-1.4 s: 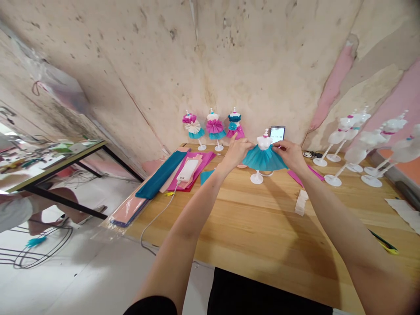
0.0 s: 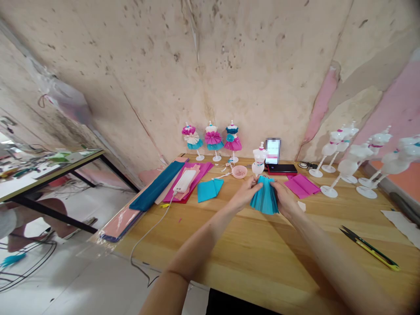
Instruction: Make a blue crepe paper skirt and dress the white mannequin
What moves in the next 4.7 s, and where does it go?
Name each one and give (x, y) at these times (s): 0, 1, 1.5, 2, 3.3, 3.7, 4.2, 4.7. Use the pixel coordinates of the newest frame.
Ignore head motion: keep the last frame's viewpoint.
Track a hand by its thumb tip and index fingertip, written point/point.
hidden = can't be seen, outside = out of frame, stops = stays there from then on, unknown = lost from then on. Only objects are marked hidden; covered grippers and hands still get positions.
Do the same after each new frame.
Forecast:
blue crepe paper skirt: (265, 196) (275, 194) (276, 198) (280, 194) (291, 196) (297, 186) (291, 190) (287, 190)
small white mannequin with white bodice: (259, 163) (259, 163) (259, 163) (262, 167) (273, 173) (273, 162) (280, 163) (284, 162)
left hand: (264, 183)/(264, 183) (269, 187)/(266, 175) (263, 182)/(264, 175) (264, 174)/(261, 166) (273, 177)/(273, 169) (274, 168)/(272, 165) (278, 172)/(277, 166) (282, 173)/(279, 169)
right hand: (271, 181)/(268, 183) (280, 180)/(277, 179) (275, 183)/(275, 181) (278, 180)/(278, 180) (283, 179)/(280, 179) (293, 171)/(292, 172) (286, 171)/(285, 177) (285, 173)/(285, 178)

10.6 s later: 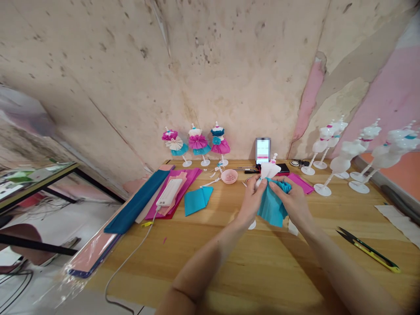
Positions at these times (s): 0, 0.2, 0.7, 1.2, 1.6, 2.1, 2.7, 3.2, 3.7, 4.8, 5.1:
blue crepe paper skirt: (273, 204) (273, 204) (274, 204) (274, 204) (272, 203) (273, 202) (274, 202) (274, 200) (276, 201) (279, 195) (280, 196)
small white mannequin with white bodice: (267, 177) (268, 177) (270, 177) (271, 178) (268, 177) (269, 177) (271, 178) (270, 175) (274, 176) (284, 171) (285, 170)
left hand: (266, 180)/(264, 175) (266, 180)/(265, 175) (268, 181)/(268, 176) (269, 182)/(269, 177) (266, 180)/(265, 175) (267, 181)/(266, 175) (269, 182)/(267, 176) (263, 181)/(268, 174) (263, 181)/(262, 168) (273, 188)/(269, 191) (270, 185)/(267, 188)
right hand: (272, 183)/(271, 182) (272, 183)/(272, 183) (273, 183)/(275, 184) (273, 182)/(276, 184) (273, 182)/(274, 183) (273, 182)/(272, 183) (273, 182)/(276, 186) (272, 181)/(280, 166) (275, 182)/(278, 170) (286, 177)/(293, 166) (285, 177)/(292, 167)

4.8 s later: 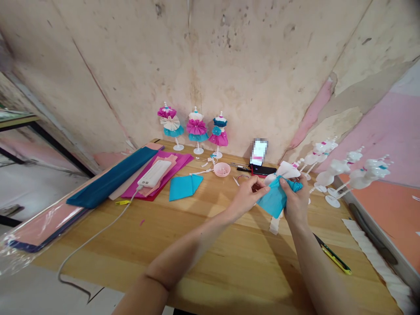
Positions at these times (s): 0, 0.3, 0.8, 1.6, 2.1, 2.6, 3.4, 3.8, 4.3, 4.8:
blue crepe paper skirt: (274, 196) (274, 197) (273, 197) (265, 204) (267, 201) (268, 203) (265, 204) stops
small white mannequin with white bodice: (283, 174) (283, 174) (281, 174) (267, 180) stops
left hand: (271, 188)/(265, 191) (267, 185)/(263, 187) (258, 199)/(256, 193) (266, 183)/(269, 177) (265, 180)/(267, 175) stops
right hand: (284, 180)/(292, 172) (283, 180)/(290, 172) (281, 181)/(288, 173) (268, 185)/(271, 175) (270, 185)/(269, 184) (272, 184)/(271, 187) stops

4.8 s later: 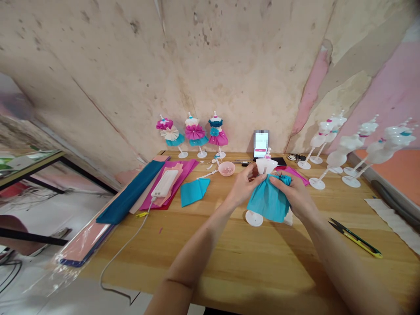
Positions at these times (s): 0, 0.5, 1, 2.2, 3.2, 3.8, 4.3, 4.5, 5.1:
blue crepe paper skirt: (269, 198) (269, 197) (269, 197) (268, 197) (266, 199) (265, 200) (265, 200) (264, 199) (253, 207)
small white mannequin with white bodice: (265, 171) (267, 172) (266, 172) (266, 173) (266, 174) (266, 175) (267, 175) (266, 175) (249, 185)
left hand: (267, 175)/(266, 165) (268, 175)/(267, 166) (268, 177)/(267, 167) (268, 177)/(267, 167) (267, 179)/(267, 164) (268, 180)/(267, 166) (270, 181)/(268, 165) (268, 181)/(268, 166) (252, 188)/(251, 180)
right hand: (272, 177)/(271, 179) (271, 178)/(273, 179) (271, 178)/(273, 180) (272, 179)/(273, 179) (272, 185)/(271, 181) (271, 185)/(271, 181) (272, 184)/(275, 182) (270, 184)/(274, 182) (255, 188)/(255, 190)

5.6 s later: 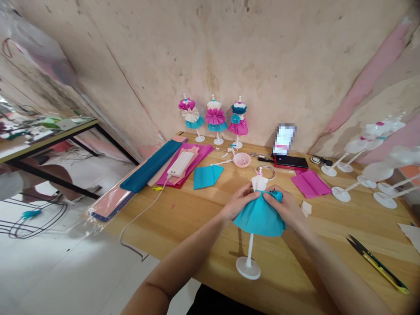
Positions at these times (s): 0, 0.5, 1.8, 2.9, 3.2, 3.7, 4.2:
left hand: (261, 193)/(263, 185) (261, 197)/(264, 187) (263, 198)/(265, 188) (262, 197)/(265, 191) (262, 197)/(266, 191) stops

